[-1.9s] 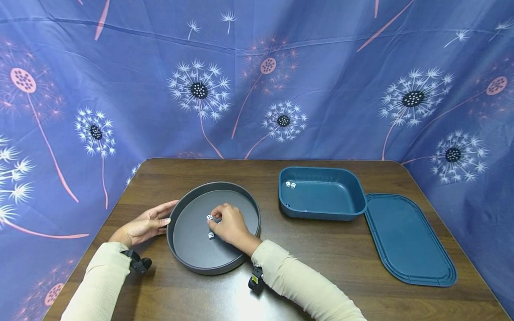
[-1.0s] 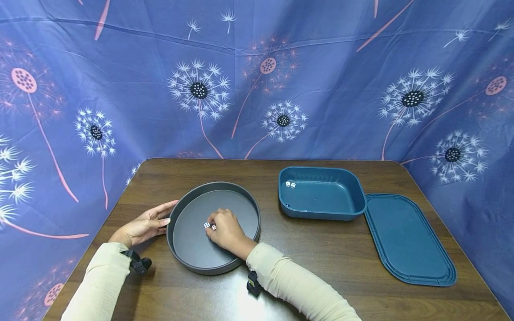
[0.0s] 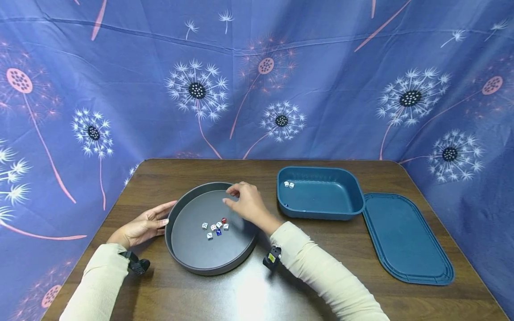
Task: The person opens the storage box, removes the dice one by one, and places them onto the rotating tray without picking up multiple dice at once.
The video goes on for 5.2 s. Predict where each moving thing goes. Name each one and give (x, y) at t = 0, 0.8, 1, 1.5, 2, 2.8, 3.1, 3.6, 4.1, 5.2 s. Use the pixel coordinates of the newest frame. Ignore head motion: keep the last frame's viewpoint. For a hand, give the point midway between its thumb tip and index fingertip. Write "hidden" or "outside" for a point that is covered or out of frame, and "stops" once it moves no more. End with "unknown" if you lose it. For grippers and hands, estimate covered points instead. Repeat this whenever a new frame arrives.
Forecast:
white die: (292, 185) (292, 185) (292, 185) (292, 185) (292, 185) (292, 185) (292, 185) (294, 181) (263, 180) (215, 213)
right hand: (229, 198) (287, 181) (296, 182) (300, 185) (298, 188) (299, 188) (299, 188) (301, 184) (269, 183) (220, 216)

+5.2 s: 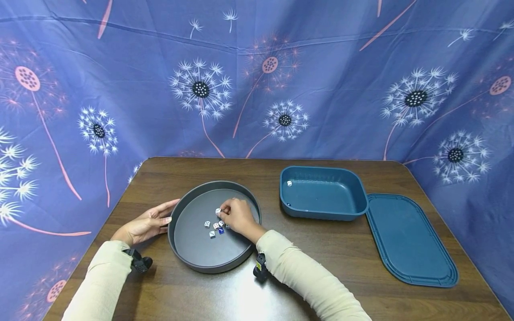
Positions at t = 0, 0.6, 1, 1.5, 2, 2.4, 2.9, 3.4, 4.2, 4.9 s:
right hand: (223, 215) (219, 216) (223, 212) (239, 193) (271, 176) (294, 174) (296, 182) (295, 184) (296, 188) (303, 179)

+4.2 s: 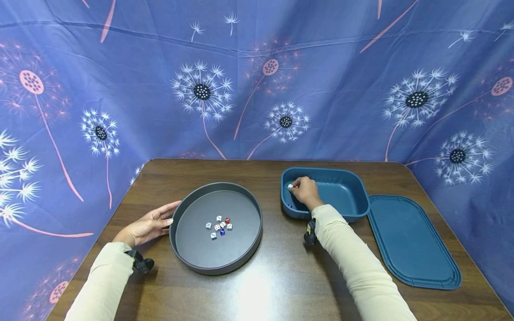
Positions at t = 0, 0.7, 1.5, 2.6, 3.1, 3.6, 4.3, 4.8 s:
white die: (290, 186) (297, 178) (251, 187) (225, 210) (226, 211) stops
right hand: (297, 189) (303, 180) (257, 190) (230, 212) (230, 213) (230, 209) (284, 183) (298, 209)

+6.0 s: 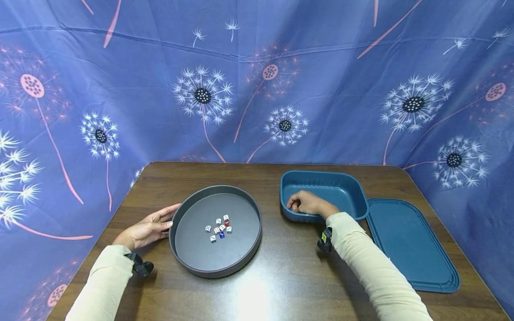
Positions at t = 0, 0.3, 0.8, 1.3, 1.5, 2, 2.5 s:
blue die: (289, 209) (289, 208) (293, 206) (288, 190) (277, 191) (245, 210) (233, 215)
right hand: (298, 212) (298, 212) (300, 208) (294, 194) (283, 195) (250, 213) (238, 218)

